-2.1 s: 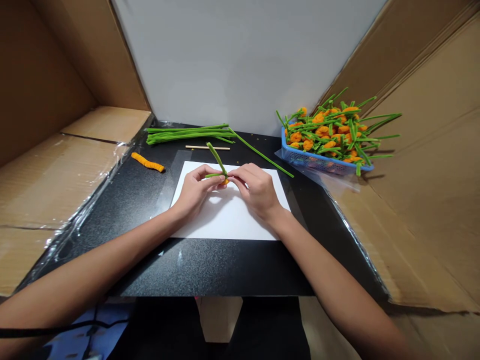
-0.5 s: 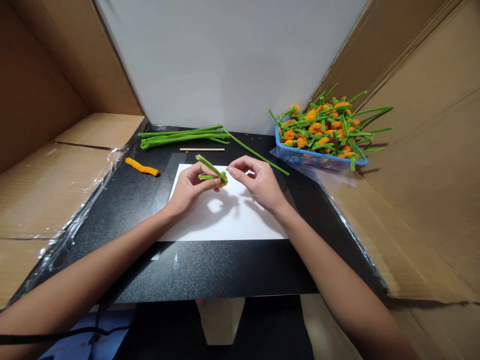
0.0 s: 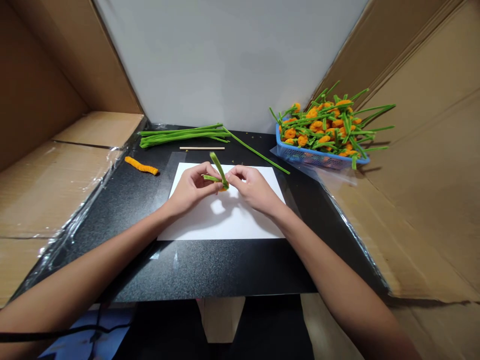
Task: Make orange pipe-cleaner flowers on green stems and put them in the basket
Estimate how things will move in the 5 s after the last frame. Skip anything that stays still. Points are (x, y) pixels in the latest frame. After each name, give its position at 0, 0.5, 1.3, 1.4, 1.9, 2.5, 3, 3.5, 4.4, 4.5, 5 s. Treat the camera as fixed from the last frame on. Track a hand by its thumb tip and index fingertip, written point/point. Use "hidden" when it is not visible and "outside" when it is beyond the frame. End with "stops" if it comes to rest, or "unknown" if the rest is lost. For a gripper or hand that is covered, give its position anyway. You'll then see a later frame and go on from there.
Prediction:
orange pipe-cleaner flower with green stem: (223, 179) (220, 172) (223, 171) (222, 168) (228, 175) (220, 177) (226, 172) (227, 174) (221, 178) (221, 177) (218, 173)
left hand: (225, 188)/(219, 185) (226, 180)/(215, 177) (225, 179)/(214, 180) (225, 180)/(214, 180) (224, 191)/(233, 193) (222, 182)/(219, 183) (223, 179)/(223, 178) (223, 177)/(220, 180) (218, 176)/(215, 183) (219, 176)/(215, 182) (216, 170)/(216, 173)
right hand: (223, 174)/(227, 185) (221, 175)/(223, 169) (228, 161)/(220, 168) (219, 168)/(216, 171) (221, 175)/(217, 181) (221, 182)/(214, 178) (224, 178)/(224, 172) (223, 178)/(226, 178) (219, 177)/(221, 182) (219, 176)/(221, 180) (215, 177)/(217, 176)

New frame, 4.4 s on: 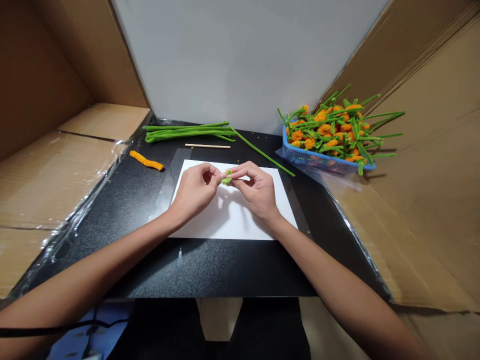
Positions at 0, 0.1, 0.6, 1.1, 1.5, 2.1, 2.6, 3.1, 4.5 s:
orange pipe-cleaner flower with green stem: (228, 177) (228, 176) (225, 172) (228, 183) (228, 183) (233, 186) (228, 179) stops
left hand: (225, 175)/(221, 182) (226, 175)/(221, 181) (223, 169)/(222, 172) (228, 175)/(225, 183) (226, 173)/(225, 177) (228, 181)/(235, 171) (229, 182)/(225, 179) (227, 180)/(233, 172) (226, 179)/(230, 174)
right hand: (227, 177)/(229, 181) (227, 176)/(229, 179) (223, 176)/(223, 175) (230, 180)/(223, 186) (229, 176)/(227, 182) (227, 183)/(227, 178) (230, 183)/(228, 192) (233, 181)/(229, 184) (231, 182)/(229, 192)

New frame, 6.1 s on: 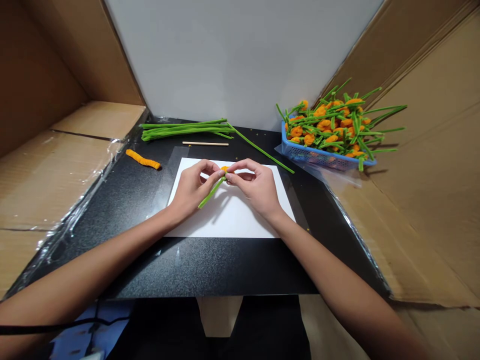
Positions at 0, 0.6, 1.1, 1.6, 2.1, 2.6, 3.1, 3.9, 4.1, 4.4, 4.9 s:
orange pipe-cleaner flower with green stem: (221, 181) (220, 181) (221, 181) (225, 175) (230, 172) (231, 171) (228, 178) (234, 168) (240, 163) (243, 155) (249, 143)
left hand: (226, 172)/(221, 176) (228, 171)/(219, 183) (230, 174)/(225, 179) (230, 173)/(222, 179) (228, 169)/(225, 179) (229, 175)/(223, 175) (225, 173)/(222, 175) (230, 174)/(224, 176) (216, 162)/(217, 165) (177, 155)/(184, 149) (160, 164)/(163, 168)
right hand: (224, 174)/(229, 172) (225, 178)/(228, 179) (226, 174)/(232, 177) (231, 171)/(229, 170) (225, 171)/(227, 175) (229, 172)/(226, 174) (228, 178)/(224, 183) (237, 160)/(232, 164) (243, 157)/(239, 159) (243, 159)/(236, 155) (249, 158)/(241, 152)

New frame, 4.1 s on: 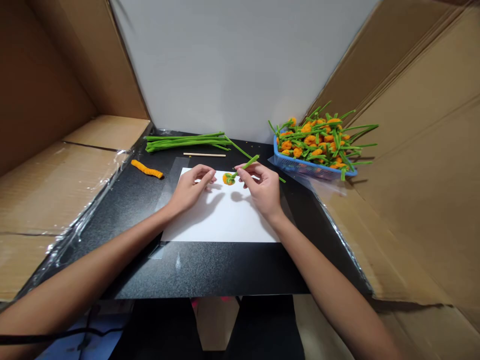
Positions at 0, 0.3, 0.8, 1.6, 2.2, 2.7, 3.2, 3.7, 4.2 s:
orange pipe-cleaner flower with green stem: (235, 174) (238, 167) (244, 157) (359, 90) (351, 117) hidden hidden hidden hidden
coiled orange pipe cleaner: (147, 170) (147, 170) (152, 172) (201, 178) (202, 185) (199, 171) (196, 168) (203, 178) (206, 178)
long green pipe cleaner: (254, 161) (254, 161) (254, 161) (254, 161) (254, 161) (255, 164) (250, 172) (268, 186) (267, 186)
left hand: (215, 172)/(215, 174) (179, 165)/(185, 159) (162, 173)/(165, 177) (201, 177)/(208, 176) (205, 188)/(210, 185) (194, 175)/(203, 169) (194, 171)/(203, 163) (202, 177)/(208, 177) (206, 180)/(210, 180)
right hand: (238, 168)/(235, 170) (238, 171)/(233, 167) (244, 169)/(236, 164) (356, 107)/(343, 105) (353, 122)/(338, 115) (237, 147)/(237, 145) (242, 164)/(233, 159) (240, 175)/(233, 175) (237, 178)/(231, 178)

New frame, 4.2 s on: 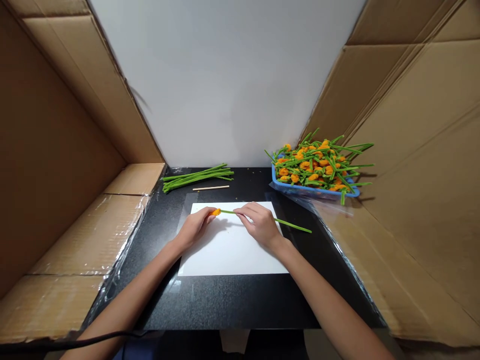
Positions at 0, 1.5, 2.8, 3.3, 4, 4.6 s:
coiled orange pipe cleaner: (213, 213) (221, 222) stops
left hand: (213, 216)/(217, 213) (224, 224)/(224, 219) (222, 226)/(215, 227) (222, 226)/(215, 227) (217, 224)/(213, 226) (221, 228)/(214, 228)
right hand: (238, 214)/(233, 215) (232, 218)/(228, 220) (235, 219)/(233, 223) stops

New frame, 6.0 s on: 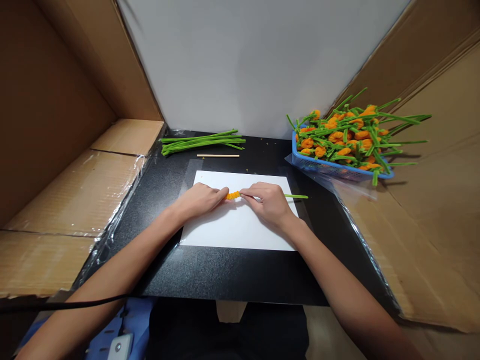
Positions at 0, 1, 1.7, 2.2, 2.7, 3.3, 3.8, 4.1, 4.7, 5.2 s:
coiled orange pipe cleaner: (229, 196) (227, 198) (229, 199) (229, 193) (228, 194) (233, 178) (224, 174) (197, 167) (220, 178) (224, 188)
long green pipe cleaner: (265, 196) (265, 196) (255, 199) (257, 196) (255, 196) (250, 185) (245, 187) (224, 178) (227, 208) (227, 209)
left hand: (227, 199)/(219, 199) (229, 199)/(223, 199) (233, 202)/(225, 200) (226, 198)/(221, 198) (224, 197)/(221, 197) (218, 177)/(214, 173) (220, 172)/(218, 171) (197, 159)/(195, 164) (227, 178)/(227, 182) (232, 186)/(226, 197)
right hand: (243, 194)/(237, 196) (239, 197)/(235, 200) (238, 198)/(234, 202) (243, 194)/(238, 198) (242, 196)/(237, 198) (252, 186)/(249, 194) (245, 191)/(241, 193) (256, 181)/(256, 174) (242, 185)/(243, 177) (248, 185)/(237, 182)

